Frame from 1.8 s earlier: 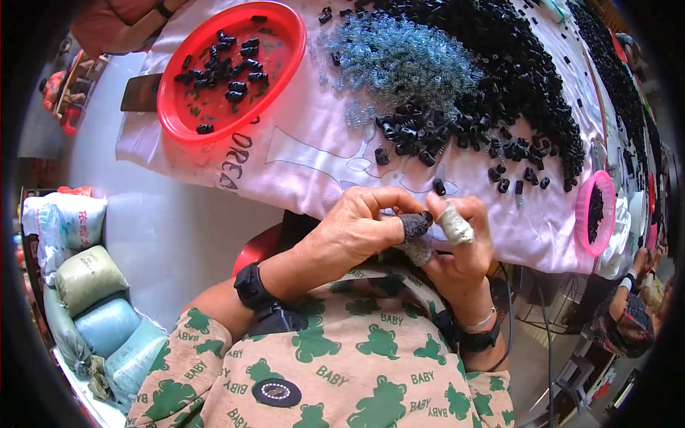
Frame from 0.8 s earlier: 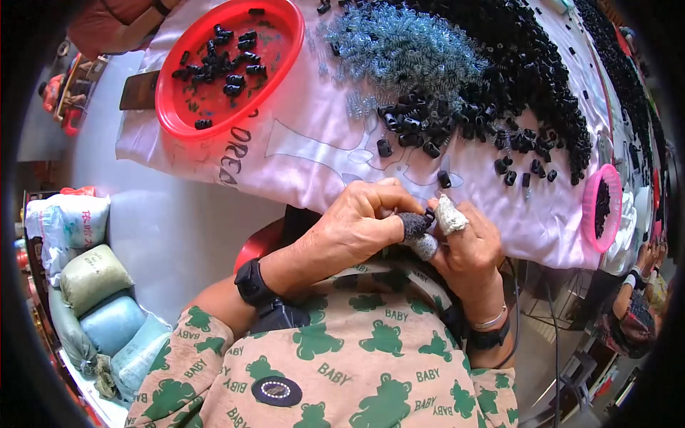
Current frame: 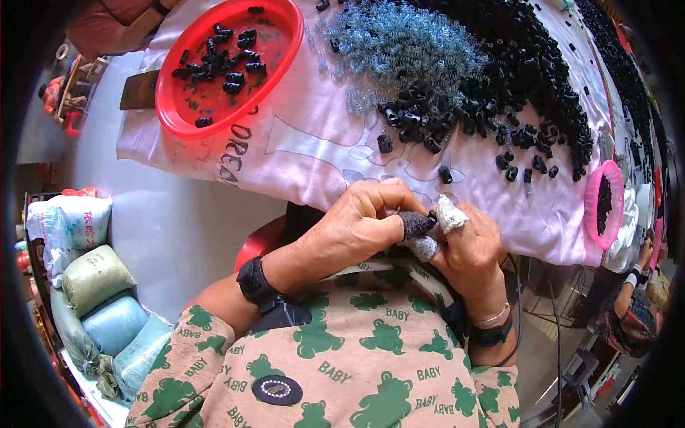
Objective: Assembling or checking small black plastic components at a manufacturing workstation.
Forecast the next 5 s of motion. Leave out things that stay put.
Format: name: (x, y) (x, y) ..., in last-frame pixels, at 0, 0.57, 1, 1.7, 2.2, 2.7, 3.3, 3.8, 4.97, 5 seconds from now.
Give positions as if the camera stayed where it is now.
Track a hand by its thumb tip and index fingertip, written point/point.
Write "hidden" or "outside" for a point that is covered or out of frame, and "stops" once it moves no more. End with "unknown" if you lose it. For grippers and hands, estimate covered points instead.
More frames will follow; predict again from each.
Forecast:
right hand: (425, 230)/(439, 216) (425, 231)/(442, 217) (432, 229)/(441, 208) (436, 222)/(444, 206) (439, 216)/(441, 202) (435, 225)/(437, 195) (430, 237)/(439, 214) (428, 234)/(444, 220) (421, 233)/(441, 230) (420, 234)/(440, 230)

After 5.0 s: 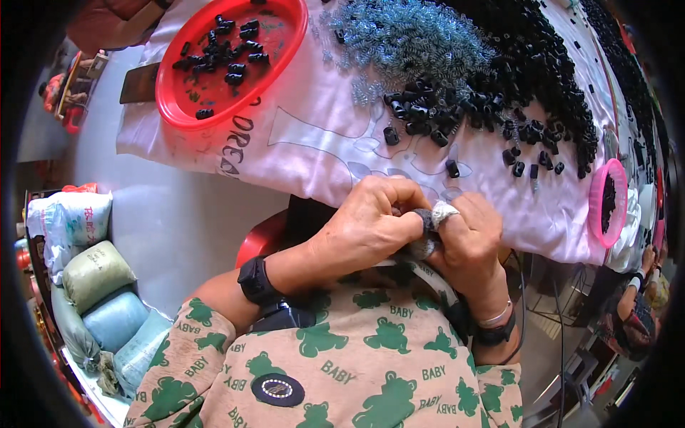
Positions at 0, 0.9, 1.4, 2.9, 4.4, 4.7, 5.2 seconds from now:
black plastic cylindrical housing: (518, 169) (518, 169) (518, 169) (518, 169) (455, 200) (449, 202) (443, 190)
left hand: (414, 223)/(429, 220) (432, 221)/(441, 227) (414, 184)/(429, 207) (414, 183)/(423, 186) (443, 202)/(446, 197) (449, 211)/(455, 181) (430, 195)/(434, 181)
right hand: (426, 229)/(446, 225) (420, 237)/(447, 204) (428, 223)/(452, 204) (507, 187)/(517, 177) (452, 218)/(471, 182) (449, 219)/(478, 177) (457, 218)/(461, 190)

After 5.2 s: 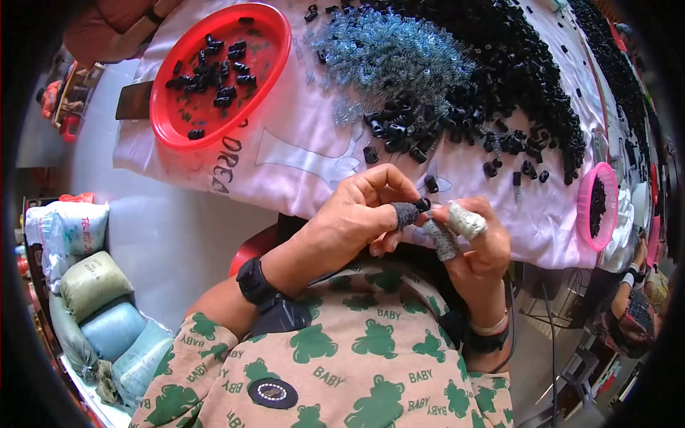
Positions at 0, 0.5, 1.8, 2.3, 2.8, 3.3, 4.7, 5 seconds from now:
black plastic cylindrical housing: (423, 204) (404, 199) (407, 202) (406, 203) (405, 202) hidden (408, 201) (420, 211)
small metal spring: (517, 194) (517, 194) (517, 194) (517, 194) (517, 194) (517, 194) (522, 211) (511, 216)
left hand: (409, 211)/(414, 197) (398, 206)/(401, 199) stops
right hand: (438, 230)/(440, 205) (493, 195)/(503, 182) (529, 227)/(526, 196) (534, 227)/(537, 194) (530, 232)/(525, 211) (526, 233)/(519, 211) (519, 226)/(525, 215) (504, 226)/(513, 215)

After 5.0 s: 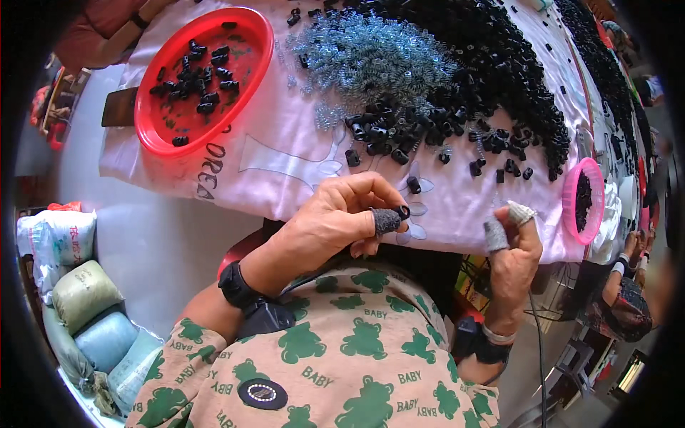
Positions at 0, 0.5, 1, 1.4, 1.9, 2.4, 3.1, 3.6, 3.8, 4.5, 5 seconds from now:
small metal spring: (493, 214) (420, 213) (416, 214) (411, 212) hidden hidden hidden hidden hidden hidden hidden
small black plastic insert: (444, 157) (444, 157) (444, 157) (444, 157) (444, 157) (444, 157) (444, 157) (444, 157) (444, 157) (444, 157) (453, 188)
left hand: (397, 216)/(398, 209) (403, 231)/(406, 222) (402, 225)/(402, 219) (396, 224)/(402, 214) (397, 225)/(403, 216) (394, 226)/(404, 215) (393, 222)/(401, 214) (386, 209)/(391, 202) stops
right hand: (488, 223)/(496, 212) (423, 231)/(431, 207) (432, 234)/(426, 210) (414, 224)/(427, 209) (424, 214)/(426, 205) (415, 227)/(423, 212) (424, 236)/(412, 207) (456, 211)/(457, 181) (458, 204)/(453, 163) (461, 212)/(462, 196) (457, 202)/(460, 186)

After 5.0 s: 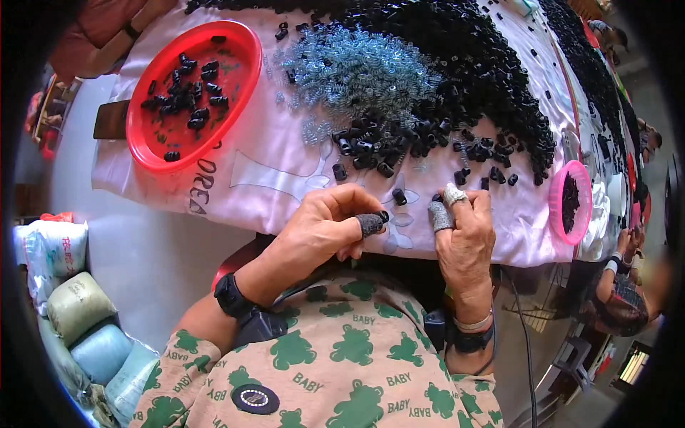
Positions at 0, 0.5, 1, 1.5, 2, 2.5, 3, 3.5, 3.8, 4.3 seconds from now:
black plastic cylindrical housing: (383, 217) (385, 216) (390, 223) (393, 229) (389, 219) (392, 223) (390, 224) (392, 222) (394, 224) (394, 228)
small black plastic insert: (438, 198) (435, 204) (415, 219) (383, 240) (379, 228) (383, 231) (384, 232) (385, 231) (392, 231) (393, 234)
left hand: (371, 222)/(380, 215) (367, 224)/(380, 216) (377, 230)/(389, 221) (384, 235)/(392, 225) (381, 226)/(386, 221) (387, 227)/(390, 223) (380, 227)/(386, 221) (381, 226)/(386, 224) (380, 230)/(386, 229) (375, 240)/(384, 236)
right hand: (443, 211)/(446, 195) (449, 208)/(445, 193) (422, 220)/(425, 203) (407, 231)/(406, 212) (396, 246)/(399, 210) (394, 240)/(399, 208) (392, 244)/(396, 210) (390, 240)/(398, 208) (395, 243)/(404, 209) (391, 245)/(402, 220)

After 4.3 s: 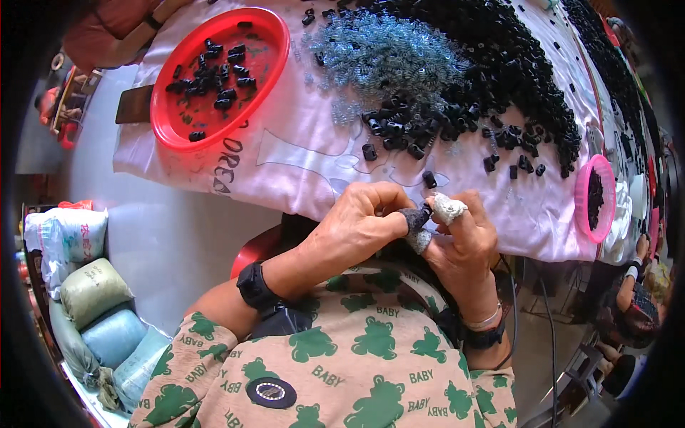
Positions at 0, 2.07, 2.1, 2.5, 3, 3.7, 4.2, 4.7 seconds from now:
black plastic cylindrical housing: (424, 213) (429, 227) (429, 227) hidden hidden (426, 219) (437, 226) (437, 227)
small black plastic insert: (428, 208) hidden hidden hidden hidden (428, 213) (441, 219) hidden
left hand: (404, 224)/(413, 221) (413, 217)/(421, 212) (413, 219)/(421, 213) (418, 220)/(420, 209) (413, 225)/(419, 222) (407, 231)/(418, 228) (427, 234)/(431, 235) (416, 219)/(428, 228)
right hand: (420, 231)/(432, 204) (402, 244)/(430, 214) (402, 245)/(429, 214) (407, 238)/(426, 213) (409, 239)/(429, 211) (416, 236)/(428, 203) (420, 234)/(439, 205) (423, 234)/(440, 214)

